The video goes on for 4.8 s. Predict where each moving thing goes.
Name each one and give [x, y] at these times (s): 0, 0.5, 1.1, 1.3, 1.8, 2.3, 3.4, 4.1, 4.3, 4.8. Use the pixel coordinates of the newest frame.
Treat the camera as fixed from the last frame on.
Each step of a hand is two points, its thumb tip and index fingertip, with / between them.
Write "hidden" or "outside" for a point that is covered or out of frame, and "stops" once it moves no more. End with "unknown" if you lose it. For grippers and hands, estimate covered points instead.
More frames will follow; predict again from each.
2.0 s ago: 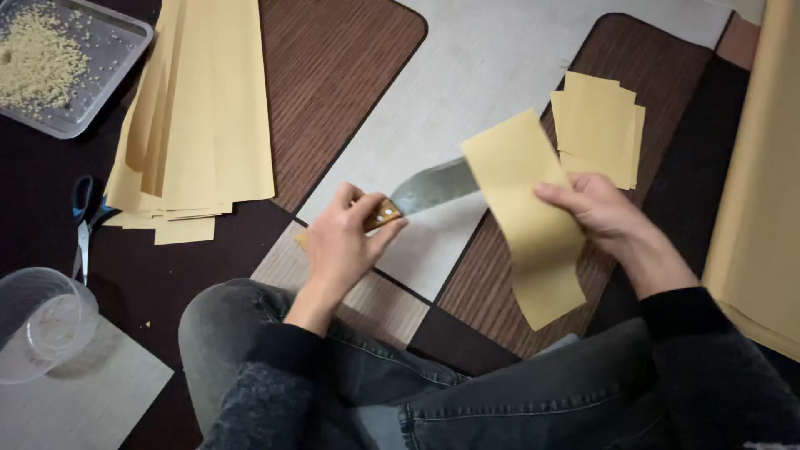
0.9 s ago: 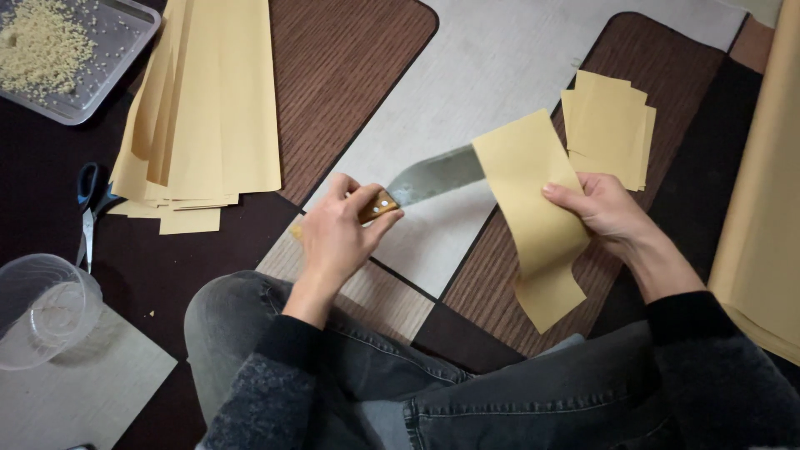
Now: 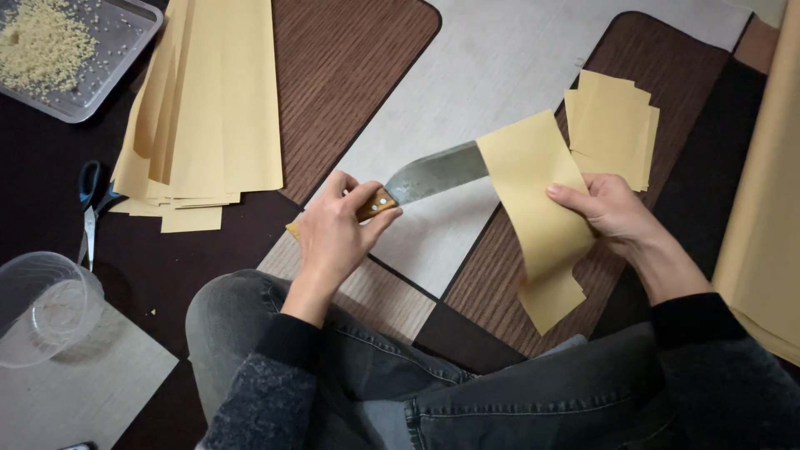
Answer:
knife with wooden handle: [404, 188] [416, 192] [425, 197] [419, 194] [404, 188] [410, 192] [399, 187] [408, 191] [400, 186] [344, 173]
yellow paper strip: [538, 212] [509, 228] [511, 227] [507, 231] [533, 214] [510, 229] [525, 215] [501, 233] [500, 235] [512, 243]
yellow paper strip: hidden hidden hidden hidden hidden hidden [555, 305] [550, 306] [549, 307] [519, 239]
left hand: [395, 217]/[381, 193] [405, 218]/[392, 194] [415, 224]/[402, 197] [410, 221]/[397, 193] [395, 216]/[381, 191] [401, 218]/[388, 192] [390, 215]/[376, 186] [398, 218]/[384, 189] [385, 216]/[371, 190] [337, 206]/[324, 186]
right hand: [554, 195]/[558, 200] [518, 210]/[522, 214] [520, 211]/[524, 213] [513, 216]/[518, 219] [549, 196]/[550, 201] [524, 213]/[527, 216] [544, 208]/[546, 213] [514, 227]/[517, 231] [514, 230]/[518, 233] [509, 217]/[512, 214]

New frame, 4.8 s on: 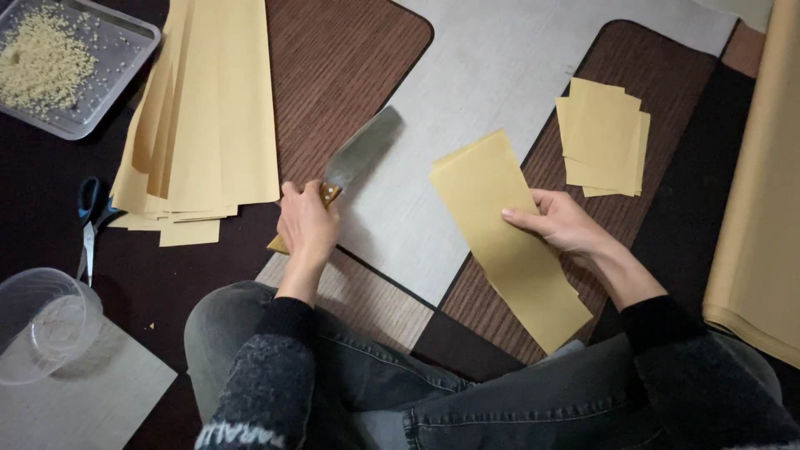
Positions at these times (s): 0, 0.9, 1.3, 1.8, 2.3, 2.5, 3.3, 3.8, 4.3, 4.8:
yellow paper strip: [508, 241] [484, 250] [457, 211] [408, 192] [445, 219] [444, 223] [453, 221] stops
yellow paper strip: [515, 238] [511, 213] [517, 216] stops
left hand: [334, 208]/[321, 188] [431, 215]/[431, 230] [406, 192]/[402, 193] [341, 183]/[340, 185] [453, 249]/[464, 219] [457, 258]/[461, 226] [418, 227]/[419, 190] [419, 233]/[417, 197] stops
right hand: [505, 216]/[507, 212] [511, 205]/[504, 208] [500, 206]/[524, 161] [514, 216]/[517, 217] [491, 235]/[491, 244] [495, 233]/[493, 241] stops

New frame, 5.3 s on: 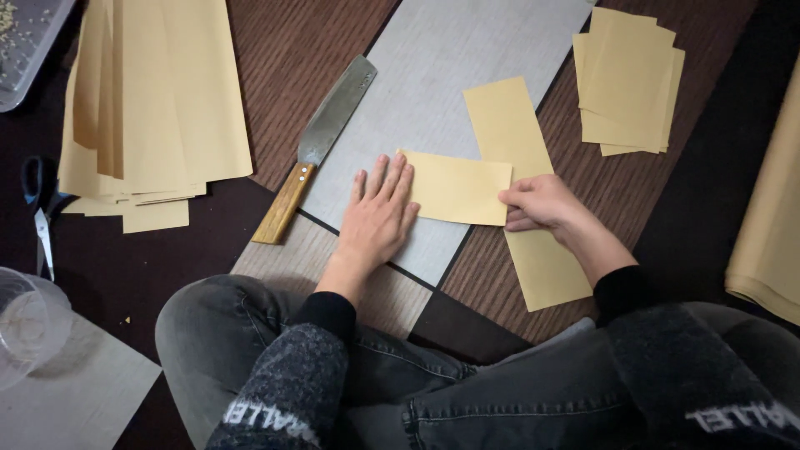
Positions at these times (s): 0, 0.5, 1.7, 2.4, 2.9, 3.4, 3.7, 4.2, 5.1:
yellow paper strip: [454, 189] [462, 196] [473, 200] [468, 196] [470, 194] [469, 193] [470, 189] [477, 206] [477, 236]
left hand: [417, 206]/[409, 167] [437, 216]/[425, 175] [432, 232]/[427, 187] [410, 218]/[420, 176] [421, 219]/[420, 202] [413, 250]/[425, 229] [414, 248]/[421, 231] [403, 240]/[420, 207] [411, 195]/[414, 201]
right hand: [502, 194]/[505, 203] [493, 180]/[491, 176] [440, 200]/[422, 179] [441, 188]/[416, 164] [439, 188]/[415, 161] [443, 179]/[420, 161] [438, 177]/[422, 155] [465, 193]/[480, 164] [483, 238]/[489, 239]

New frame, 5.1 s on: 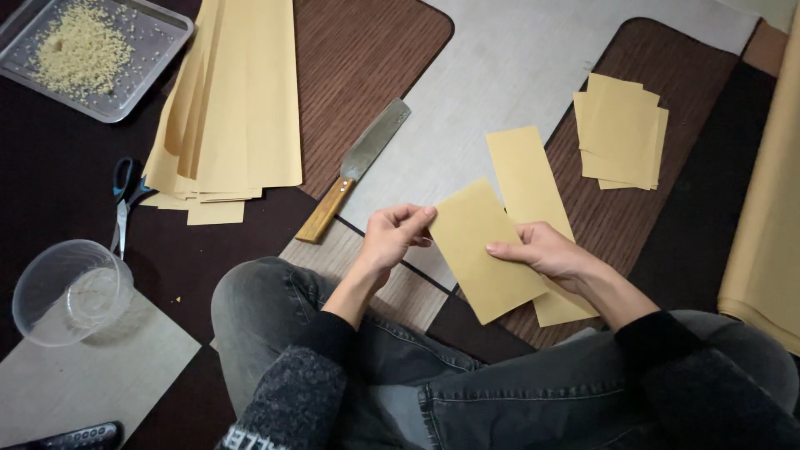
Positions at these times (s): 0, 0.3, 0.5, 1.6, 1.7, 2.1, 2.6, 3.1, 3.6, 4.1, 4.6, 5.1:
knife with wooden handle: [354, 169] [354, 169] [354, 169] [401, 174] [413, 182] [418, 194] [418, 198] [434, 207] [422, 200] [436, 203] [408, 193] [437, 201]
yellow paper strip: [486, 250] [487, 244] [493, 234] [591, 192] [599, 192] [591, 188] [559, 195] [509, 228] [532, 213] [525, 222] [548, 202] [517, 227]
left hand: [431, 211]/[432, 218] [427, 203]/[429, 211] [401, 194]/[395, 189] [397, 201]/[375, 187] [405, 210]/[387, 193] [406, 218]/[388, 195] [405, 225]/[396, 201] [422, 231]/[413, 207] [408, 225]/[399, 199] [423, 229]/[415, 204] [396, 219]/[386, 192] [423, 227]/[416, 204]
right hand: [491, 252]/[496, 254] [490, 251]/[498, 255] [497, 242]/[502, 245] [604, 198]/[592, 199] [616, 195]/[601, 200] [604, 192]/[589, 195] [565, 200]/[565, 207] [513, 232]/[522, 236] [537, 221]/[545, 225] [528, 226]/[536, 227] [552, 210]/[559, 215] [521, 229]/[530, 234]

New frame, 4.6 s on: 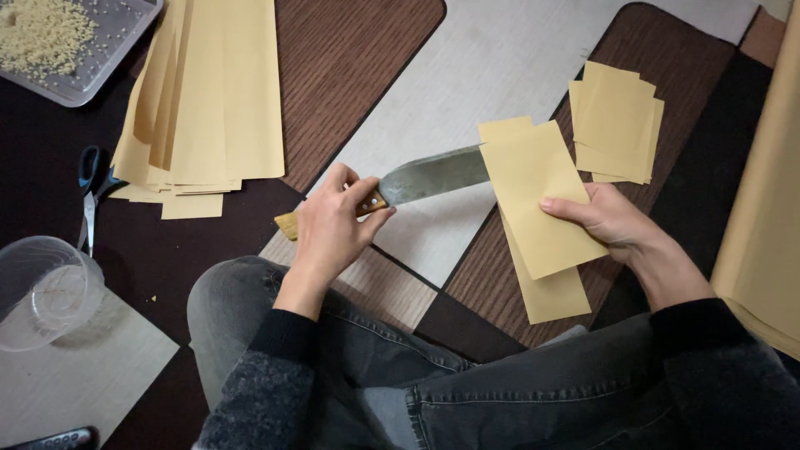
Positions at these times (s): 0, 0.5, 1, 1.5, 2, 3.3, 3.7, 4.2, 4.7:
knife with wooden handle: [400, 188] [429, 197] [407, 190] [423, 195] [431, 200] [427, 202] [413, 197] [346, 147] [350, 166]
yellow paper strip: [542, 199] [510, 224] [537, 204] [516, 222] [515, 226] [508, 237] [512, 236] [518, 215] [512, 205]
left hand: [387, 214]/[377, 186] [415, 223]/[408, 199] [395, 217]/[388, 189] [408, 219]/[402, 194] [416, 227]/[410, 197] [411, 229]/[406, 196] [399, 223]/[393, 190] [345, 183]/[332, 168] [418, 193]/[393, 177]
right hand: [546, 207]/[553, 212] [514, 226]/[523, 231] [544, 211]/[550, 216] [522, 227]/[531, 229] [522, 228]/[531, 230] [515, 241]/[526, 243] [519, 240]/[529, 243] [518, 221]/[528, 230] [519, 210]/[518, 223]

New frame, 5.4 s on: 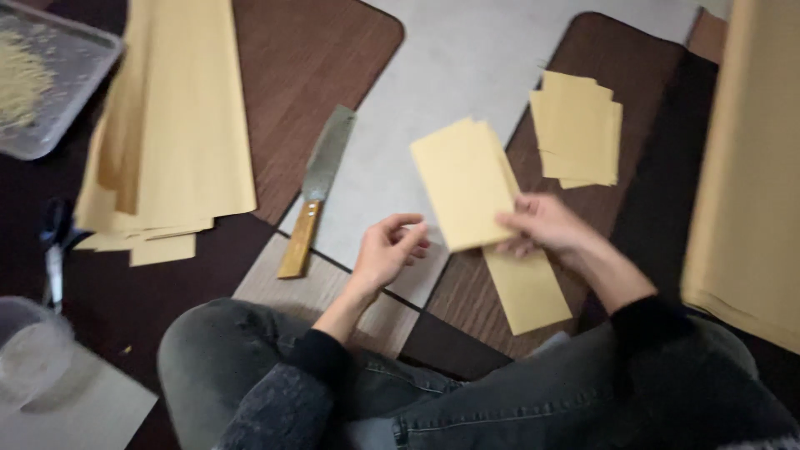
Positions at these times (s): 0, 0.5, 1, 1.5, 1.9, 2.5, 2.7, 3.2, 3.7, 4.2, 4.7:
yellow paper strip: [465, 185] [571, 129] stops
yellow paper strip: [515, 256] [515, 256] [515, 256] [492, 229] [443, 250] [403, 215] [436, 207] [438, 216] [442, 214] [450, 214] [450, 216]
left hand: [423, 227]/[418, 221] [418, 238]/[413, 230] [414, 244]/[408, 230] [415, 239]/[407, 228] [386, 206]/[389, 209] [343, 202]/[335, 176] [415, 230]/[427, 200] [447, 257]/[444, 223] [447, 249]/[444, 211] [404, 234]/[406, 199] [406, 236]/[410, 202]
right hand: [499, 218]/[503, 222] [612, 178]/[645, 183] [494, 234]/[530, 210] [496, 216]/[496, 208] [460, 241]/[451, 227] [487, 228]/[489, 235] [490, 230]/[489, 233] [486, 230]/[485, 235] [483, 229]/[487, 236] stops

